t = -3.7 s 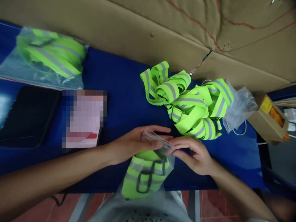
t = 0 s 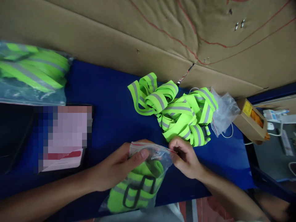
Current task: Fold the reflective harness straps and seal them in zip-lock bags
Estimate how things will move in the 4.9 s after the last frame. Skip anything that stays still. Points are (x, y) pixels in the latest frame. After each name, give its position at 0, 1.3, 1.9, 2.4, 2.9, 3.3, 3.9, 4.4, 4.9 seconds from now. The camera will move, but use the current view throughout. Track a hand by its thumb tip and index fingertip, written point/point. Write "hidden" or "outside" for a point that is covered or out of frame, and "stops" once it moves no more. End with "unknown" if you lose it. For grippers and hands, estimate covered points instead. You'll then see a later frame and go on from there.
zip-lock bag with folded green harness: (138, 180) (139, 189) (139, 188) (139, 185) (139, 187) (140, 188) (139, 189) (138, 193) (138, 196)
left hand: (152, 150)/(163, 152) (156, 171)/(167, 156) (155, 159)/(161, 150) (152, 147)/(160, 152) (152, 151)/(162, 150) (152, 154)/(163, 150) (152, 148)/(153, 154) (153, 153)/(154, 159) (153, 156)/(154, 162)
right hand: (169, 154)/(173, 156) (167, 159)/(171, 159) (167, 160)/(170, 160) (166, 161)/(169, 159) (165, 161)/(167, 159) (164, 162)/(167, 159) (164, 161)/(166, 159) (163, 163)/(164, 161) (162, 163)/(161, 161)

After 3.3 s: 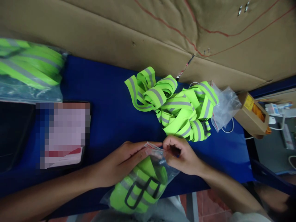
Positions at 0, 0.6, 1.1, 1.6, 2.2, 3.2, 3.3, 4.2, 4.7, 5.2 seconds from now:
zip-lock bag with folded green harness: (140, 182) (139, 183) (139, 187) (138, 189) (137, 190) (136, 177) (136, 177) (129, 154) (19, 120) outside
left hand: (151, 150)/(163, 145) (151, 144)/(153, 150) (152, 149)/(153, 155) (153, 152)/(153, 157) (153, 153)/(153, 159) (148, 142)/(149, 144) (146, 141)/(147, 144) (117, 111)/(122, 122) unknown
right hand: (164, 157)/(167, 154) (164, 157)/(165, 155) (162, 158)/(164, 157) (162, 158)/(161, 156) (159, 156)/(159, 155) (162, 151)/(162, 151) (161, 152)/(162, 152) (163, 155)/(178, 161) (159, 155)/(173, 160) (159, 153)/(172, 159)

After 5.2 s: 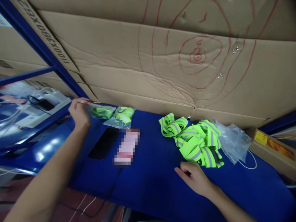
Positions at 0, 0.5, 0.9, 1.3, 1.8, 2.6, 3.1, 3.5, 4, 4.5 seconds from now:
zip-lock bag with folded green harness: (100, 112) (101, 118) (101, 119) (100, 121) (99, 123) stops
zip-lock bag with folded green harness: (122, 116) (122, 116) (121, 113) (135, 121) (168, 170) (170, 170) (169, 173) (167, 175) stops
left hand: (85, 101)/(94, 105) (114, 127)/(120, 124) (112, 116)/(112, 114) (125, 110)/(127, 107) (167, 150)/(167, 150) (167, 159)/(170, 156) (165, 152)/(171, 157) (167, 153)/(170, 157) (166, 158)/(170, 158) (167, 161)/(171, 160)
right hand: (177, 168)/(188, 177) (176, 168)/(188, 177) (176, 168)/(188, 177) (180, 164)/(178, 163) (191, 165)/(191, 163) (191, 163)/(192, 161) (186, 164)/(187, 163) (183, 165)/(182, 164) (181, 166)/(181, 162) (181, 168)/(181, 167)

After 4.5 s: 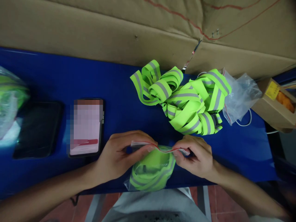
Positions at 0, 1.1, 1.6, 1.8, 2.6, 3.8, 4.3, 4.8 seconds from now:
zip-lock bag with folded green harness: (152, 168) (19, 74) (27, 74) stops
green reflective harness with black buckle: (156, 83) (156, 83) (158, 82) (157, 79) (160, 161) (144, 126) (150, 143) (154, 142)
left hand: (151, 147)/(157, 147) (27, 101)/(21, 85) (173, 95)/(171, 80) (164, 84)/(164, 76) (152, 168)/(168, 152) (157, 126)/(165, 111) (155, 128)/(162, 113) (157, 133)/(165, 118)
right hand: (173, 150)/(174, 151) (170, 151)/(164, 151) (172, 145)/(166, 142) (170, 148)/(165, 146) (162, 181)/(159, 153) (151, 168)/(151, 141) (168, 217)/(165, 190) (173, 204)/(169, 191)

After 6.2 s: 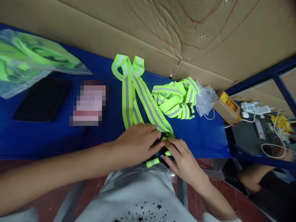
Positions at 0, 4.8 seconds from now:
green reflective harness with black buckle: (141, 108) (169, 130)
left hand: (161, 141)/(156, 138) (118, 78)/(109, 54)
right hand: (164, 156)/(161, 143) (241, 114)/(234, 107)

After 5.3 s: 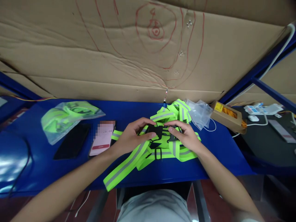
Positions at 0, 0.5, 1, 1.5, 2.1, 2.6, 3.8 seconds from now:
green reflective harness with black buckle: (155, 145) (153, 145) (148, 143) (156, 136) (160, 137) (153, 139) (158, 137)
left hand: (157, 134)/(155, 126) (156, 134)/(155, 127) (150, 130)/(149, 119) (162, 139)/(154, 103) (166, 141)/(163, 132) (164, 133)/(162, 121) (167, 145)/(167, 135)
right hand: (168, 129)/(164, 126) (162, 130)/(161, 122) (158, 152)/(157, 118) (172, 122)/(160, 120) (172, 132)/(155, 106) (155, 124)/(150, 115) (161, 118)/(160, 122)

